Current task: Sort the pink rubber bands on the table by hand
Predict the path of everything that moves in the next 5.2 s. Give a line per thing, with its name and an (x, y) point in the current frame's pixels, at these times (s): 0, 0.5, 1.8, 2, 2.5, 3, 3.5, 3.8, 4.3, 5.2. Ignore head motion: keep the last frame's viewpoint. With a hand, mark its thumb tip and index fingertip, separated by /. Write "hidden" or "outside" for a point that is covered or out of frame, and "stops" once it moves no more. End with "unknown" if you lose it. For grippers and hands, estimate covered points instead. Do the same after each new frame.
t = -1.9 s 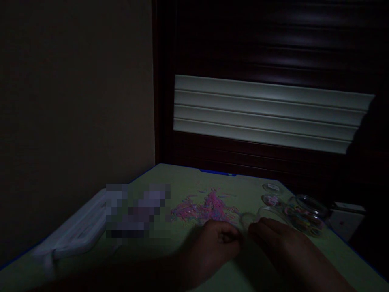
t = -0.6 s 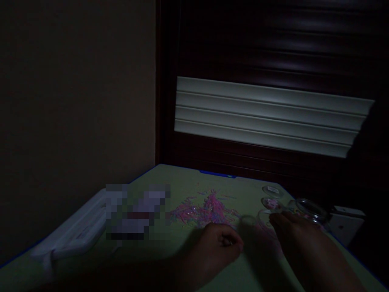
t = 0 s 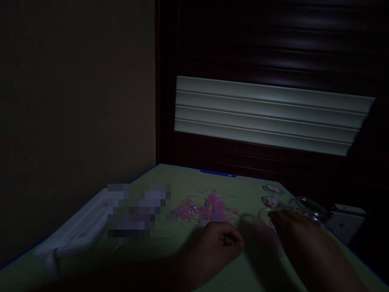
left hand: (244, 247)/(245, 248) (243, 247)/(245, 249) (209, 224)/(214, 224) (208, 225)/(213, 223) (206, 224)/(210, 222) (205, 224)/(208, 224) (210, 224)/(210, 224) (209, 228)/(216, 220) (209, 231)/(217, 222) (235, 232)/(235, 232)
right hand: (286, 227)/(269, 224) (280, 225)/(266, 225) (260, 232)/(255, 238) (259, 234)/(254, 241) (259, 235)/(256, 244) (259, 235)/(255, 244) (260, 235)/(257, 244) (260, 235)/(256, 244) (259, 235)/(256, 245) (263, 230)/(252, 229)

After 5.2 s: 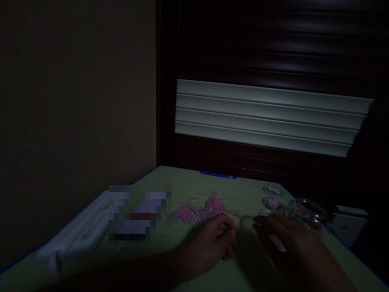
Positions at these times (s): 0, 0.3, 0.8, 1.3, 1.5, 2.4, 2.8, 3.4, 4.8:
pink rubber band: (235, 229) (239, 231) (245, 234) (250, 232) (258, 221) (274, 217) (273, 217) hidden hidden
left hand: (236, 234)/(236, 234) (239, 238)/(239, 238) (241, 242)/(241, 241) (241, 240)/(241, 242) (240, 237)/(240, 241) (240, 240)/(240, 243) (240, 240)/(240, 243) (241, 243)/(242, 246) (200, 236)/(206, 238)
right hand: (264, 232)/(253, 231) (259, 239)/(244, 231) (262, 243)/(252, 248) (263, 236)/(257, 245) (270, 228)/(262, 234) (295, 234)/(274, 223) (295, 236)/(273, 223) (267, 235)/(254, 236) (262, 246)/(251, 251)

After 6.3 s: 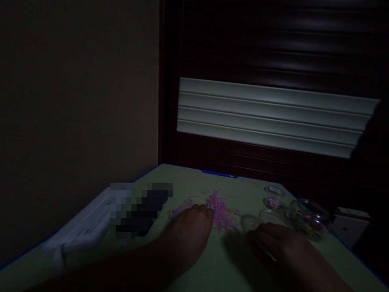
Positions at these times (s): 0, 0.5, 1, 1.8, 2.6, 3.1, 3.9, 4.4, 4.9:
pink rubber band: hidden (233, 232) (236, 234) (243, 240) (278, 210) (274, 216) hidden hidden hidden
left hand: (201, 225)/(209, 223) (230, 238)/(233, 244) (231, 244)/(237, 248) (232, 249)/(239, 254) (234, 248)/(238, 255) (234, 249)/(238, 255) (179, 188)/(175, 197) (170, 193)/(159, 207) (177, 196)/(179, 199)
right hand: (259, 243)/(252, 251) (261, 241)/(254, 249) (260, 239)/(248, 242) (262, 251)/(253, 259) (298, 230)/(277, 210) (294, 234)/(273, 221) (271, 228)/(266, 217) (273, 227)/(266, 218) (271, 225)/(263, 218)

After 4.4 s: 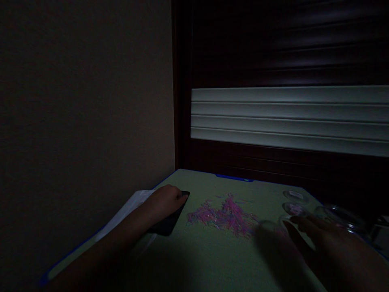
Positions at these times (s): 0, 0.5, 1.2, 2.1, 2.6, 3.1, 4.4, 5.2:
pink rubber band: hidden hidden hidden hidden hidden hidden (260, 238) (294, 215)
left hand: (189, 196)/(180, 209) (196, 199)/(197, 202) (246, 233)/(249, 234) (234, 235)/(240, 236) (234, 232)/(238, 236) (235, 227)/(241, 229) (247, 245)/(252, 253) (242, 240)/(254, 244)
right hand: (295, 233)/(286, 223) (292, 231)/(284, 223) (288, 229)/(281, 227) (279, 239)/(277, 249) (280, 241)/(274, 249) (279, 239)/(274, 248) (279, 253)/(267, 257) (315, 233)/(292, 215)

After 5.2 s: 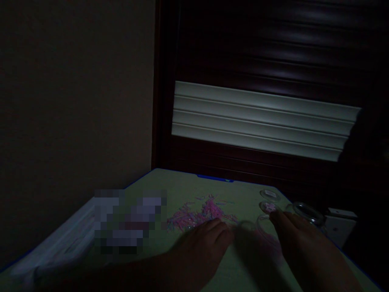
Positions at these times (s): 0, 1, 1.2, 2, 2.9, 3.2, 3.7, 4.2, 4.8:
pink rubber band: hidden hidden hidden hidden hidden (231, 236) (241, 241) (243, 245) (264, 217)
left hand: (220, 246)/(232, 248) (215, 239)/(225, 241) (217, 239)/(224, 241) (221, 240)/(223, 248) (223, 239)/(225, 246) (229, 243)/(232, 249) (233, 253)/(238, 255) (234, 254)/(238, 256) (231, 251)/(235, 256)
right hand: (287, 232)/(268, 216) (262, 241)/(246, 238) (260, 247)/(248, 248) (257, 254)/(249, 262) (257, 251)/(249, 260) (256, 244)/(250, 252) (257, 250)/(254, 262) (257, 251)/(255, 265) (282, 230)/(263, 218)

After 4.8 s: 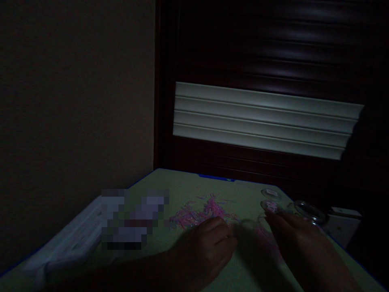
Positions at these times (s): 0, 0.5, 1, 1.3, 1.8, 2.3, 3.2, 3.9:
left hand: (233, 248)/(237, 254) (233, 250)/(234, 257) (233, 247)/(233, 255) (226, 245)/(226, 250) (221, 242)/(216, 238) (209, 244)/(215, 242) (213, 246)/(218, 243) (227, 235)/(231, 241)
right hand: (284, 228)/(264, 216) (287, 229)/(268, 215) (282, 226)/(267, 213) (261, 241)/(253, 246) (260, 252)/(252, 258) (260, 252)/(253, 260) (260, 256)/(252, 262) (262, 245)/(247, 240)

